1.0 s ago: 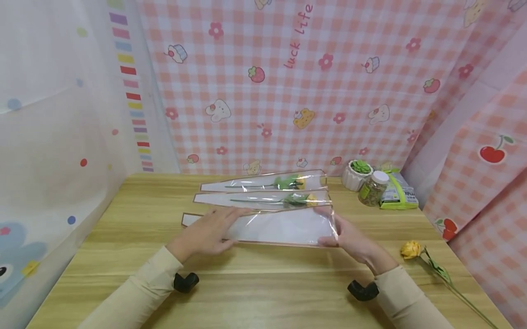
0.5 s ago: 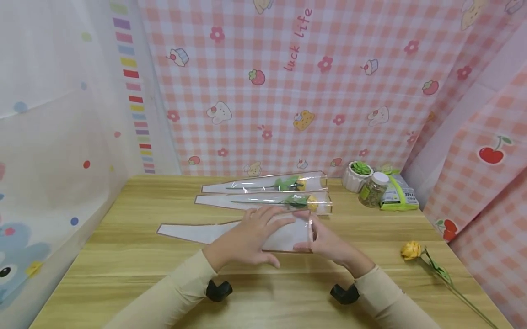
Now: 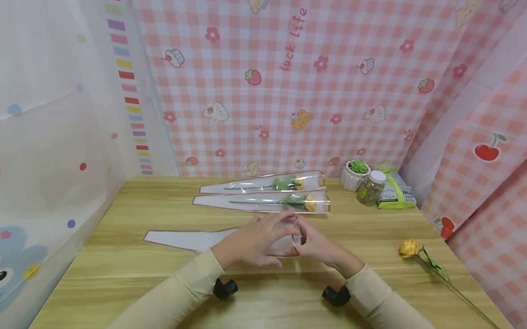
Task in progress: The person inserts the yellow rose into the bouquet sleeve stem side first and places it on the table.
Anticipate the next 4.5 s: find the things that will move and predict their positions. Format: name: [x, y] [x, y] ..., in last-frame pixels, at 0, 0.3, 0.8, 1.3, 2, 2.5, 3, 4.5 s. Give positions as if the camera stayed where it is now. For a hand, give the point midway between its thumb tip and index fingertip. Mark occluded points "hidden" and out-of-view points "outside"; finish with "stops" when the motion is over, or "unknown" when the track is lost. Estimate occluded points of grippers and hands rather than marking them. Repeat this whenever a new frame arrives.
yellow rose with stem: [441, 273] [441, 273] [441, 273] [441, 273] [441, 273] [439, 273] hidden [443, 196]
left hand: [289, 244] [287, 241] [281, 236] [280, 234] [284, 234] [284, 234] [285, 235] [288, 232]
right hand: [281, 235] [285, 231] [306, 229] [367, 231] [443, 279] [441, 288] unknown

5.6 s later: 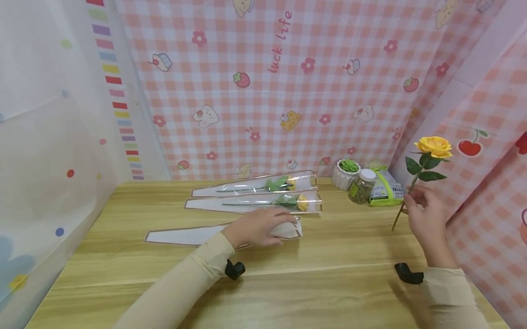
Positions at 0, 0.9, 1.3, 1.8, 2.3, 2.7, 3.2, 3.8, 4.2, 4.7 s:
clear and white bouquet sleeve: [225, 233] [231, 226] stops
yellow rose with stem: [417, 177] [385, 166] [372, 159] [366, 158] [363, 158] [361, 158] [353, 162] [344, 172] [335, 180] [324, 185]
left hand: [287, 229] [293, 218] [294, 216] [297, 216] [298, 215] [297, 214] [297, 212] [293, 207] [292, 204] [291, 202]
right hand: [400, 190] [369, 179] [357, 173] [350, 172] [346, 173] [344, 173] [333, 176] [326, 179] [319, 183] [308, 189]

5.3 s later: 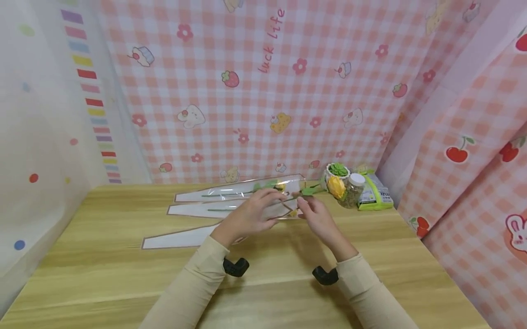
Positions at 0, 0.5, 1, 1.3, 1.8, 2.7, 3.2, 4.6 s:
clear and white bouquet sleeve: [221, 229] [221, 230] [221, 231] [220, 231] [217, 232] [218, 227] [227, 222] [228, 209]
yellow rose with stem: [301, 195] [300, 197] [300, 199] [302, 200] [298, 199] [268, 205] [278, 208] [267, 202]
left hand: [281, 208] [281, 207] [278, 202] [276, 199] [273, 199] [275, 201] [273, 203] [253, 203]
right hand: [293, 195] [294, 195] [292, 196] [289, 207] [328, 194] [296, 189] [300, 190] [300, 189]

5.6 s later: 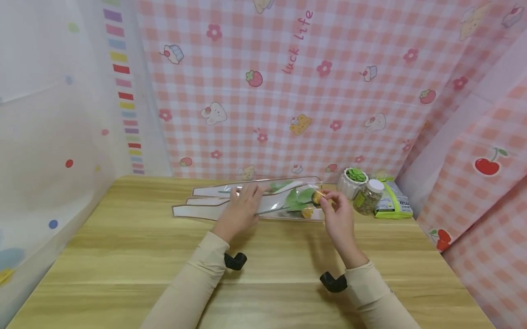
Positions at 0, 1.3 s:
yellow rose with stem: [284, 202] [267, 210]
left hand: [262, 199] [242, 199]

